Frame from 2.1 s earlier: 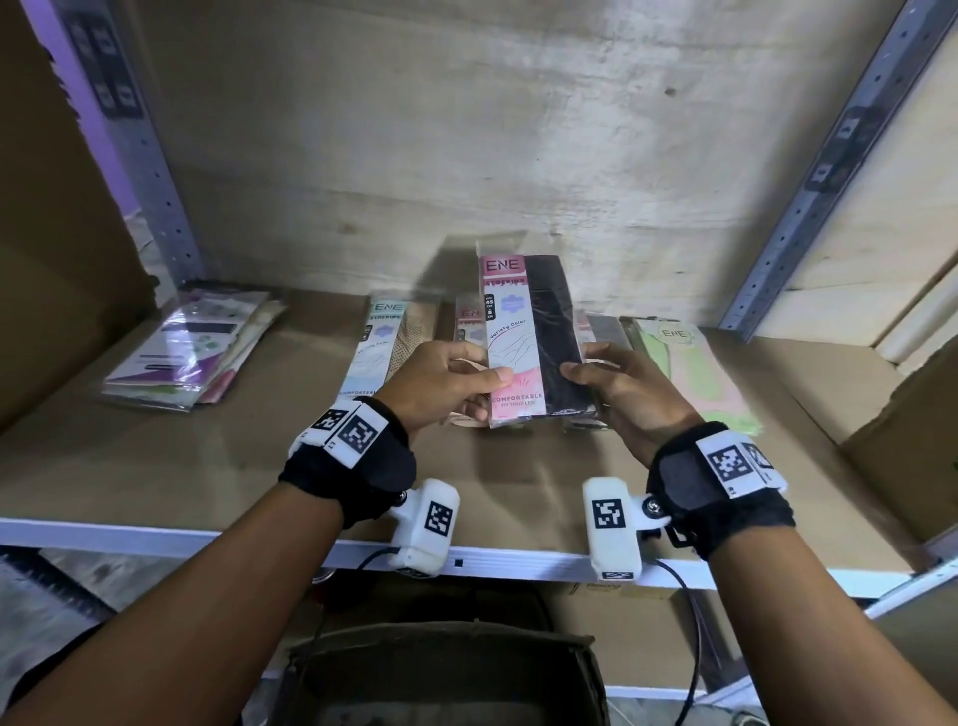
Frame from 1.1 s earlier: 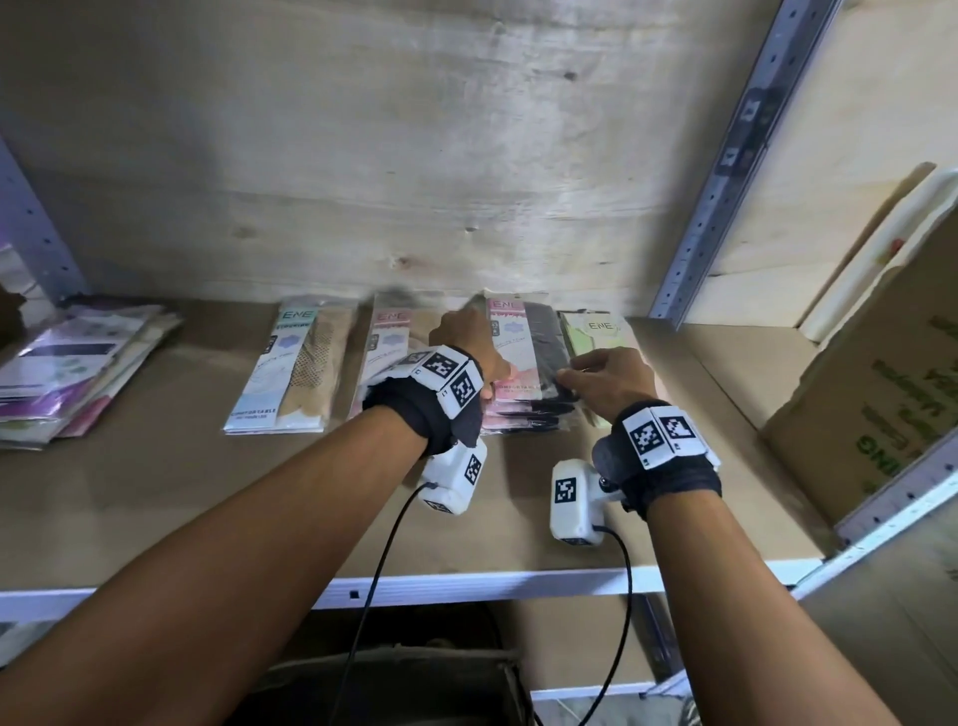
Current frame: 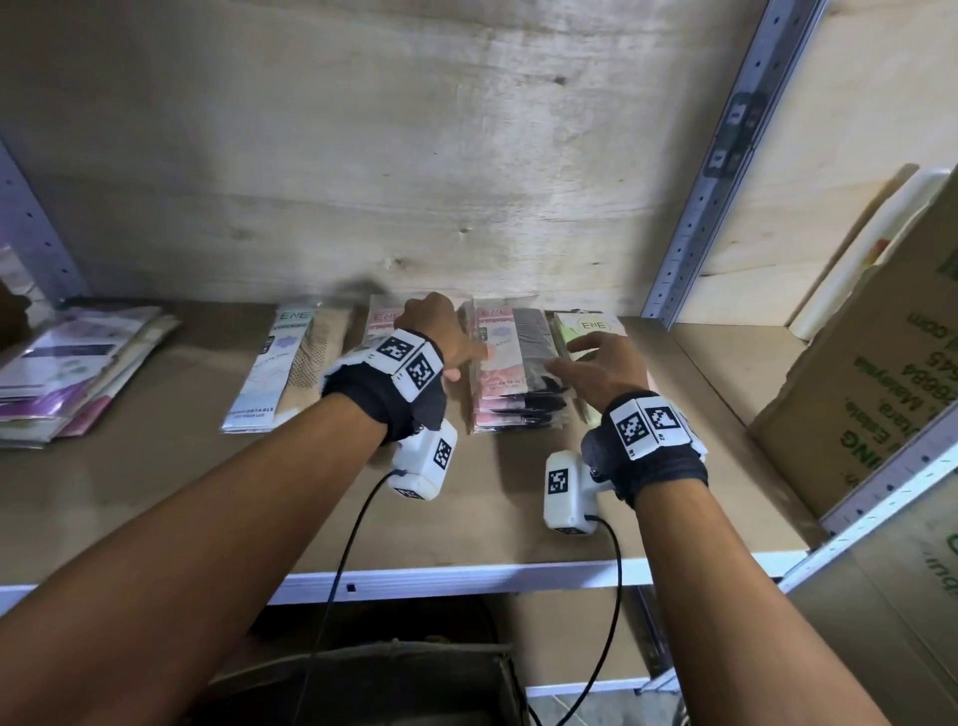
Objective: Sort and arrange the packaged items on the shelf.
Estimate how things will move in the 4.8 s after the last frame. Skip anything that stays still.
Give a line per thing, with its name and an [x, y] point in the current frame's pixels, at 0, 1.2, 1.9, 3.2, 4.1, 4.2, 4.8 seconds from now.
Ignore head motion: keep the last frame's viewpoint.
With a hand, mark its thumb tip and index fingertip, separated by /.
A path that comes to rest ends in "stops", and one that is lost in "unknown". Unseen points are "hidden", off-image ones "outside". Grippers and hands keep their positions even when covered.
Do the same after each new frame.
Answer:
purple-label packet of beige stockings: [67, 355] [28, 360] [91, 299] [289, 348] [167, 358] [161, 360] [126, 357]
left hand: [493, 349]/[454, 348] [17, 361]/[12, 350] [76, 274]/[126, 327] [309, 373]/[321, 342] [246, 371]/[245, 366] stops
right hand: [546, 357]/[568, 347] [73, 390]/[68, 396] [218, 345]/[214, 326] [377, 360]/[405, 335] [303, 368]/[329, 346] [300, 368]/[330, 347] [312, 382]/[330, 362]

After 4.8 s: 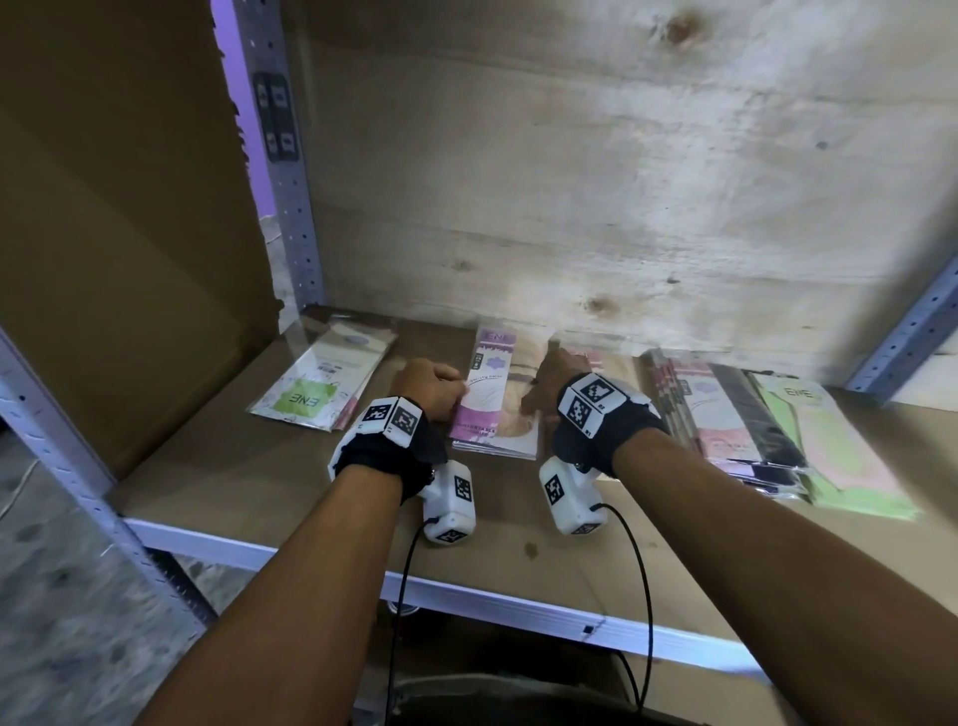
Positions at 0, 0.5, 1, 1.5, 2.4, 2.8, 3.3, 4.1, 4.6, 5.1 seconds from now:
green packet of lavender foot socks: [325, 374] [328, 371] [321, 378] [375, 357] [547, 379] [587, 405] [743, 401] [850, 430] [831, 437] [823, 432]
left hand: [468, 389]/[470, 386] [334, 356]/[330, 346] [319, 386]/[305, 381] [313, 380]/[342, 349] [509, 350]/[506, 367] [561, 419]/[554, 393] [708, 435]/[692, 403] [850, 442]/[816, 424] [827, 427]/[816, 420] [842, 393]/[803, 372]
right hand: [523, 411]/[544, 395] [422, 375]/[427, 372] [366, 397]/[376, 393] [428, 359]/[423, 345] [571, 379]/[584, 370] [605, 436]/[619, 407] [762, 423]/[781, 400] [904, 454]/[931, 431] [898, 466]/[909, 447] [906, 440]/[905, 424]

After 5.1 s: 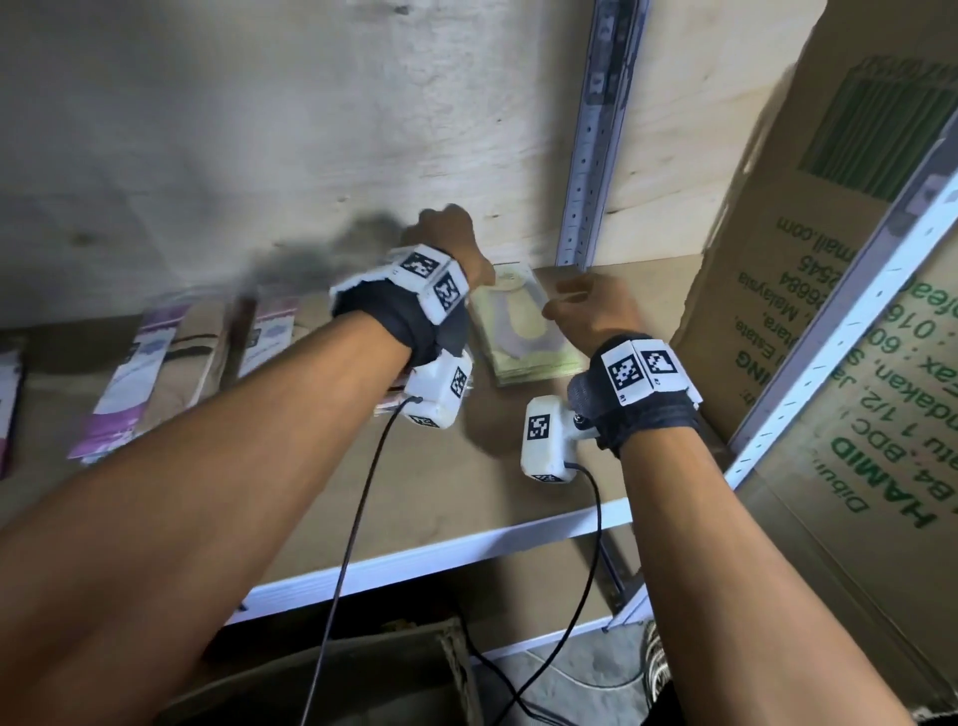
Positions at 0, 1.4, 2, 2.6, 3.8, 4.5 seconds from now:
pink-label packet of beige stockings: [7, 401] [39, 398] [113, 326] [267, 381] [295, 331] [304, 340]
left hand: [492, 275]/[457, 264] outside [37, 324]/[62, 327] [165, 353]/[175, 348] [252, 367]/[230, 355] [260, 370]/[244, 366]
right hand: [544, 303]/[552, 288] outside [112, 424]/[114, 367] [270, 410]/[282, 372] [311, 362]/[320, 337] [322, 372]/[330, 348]

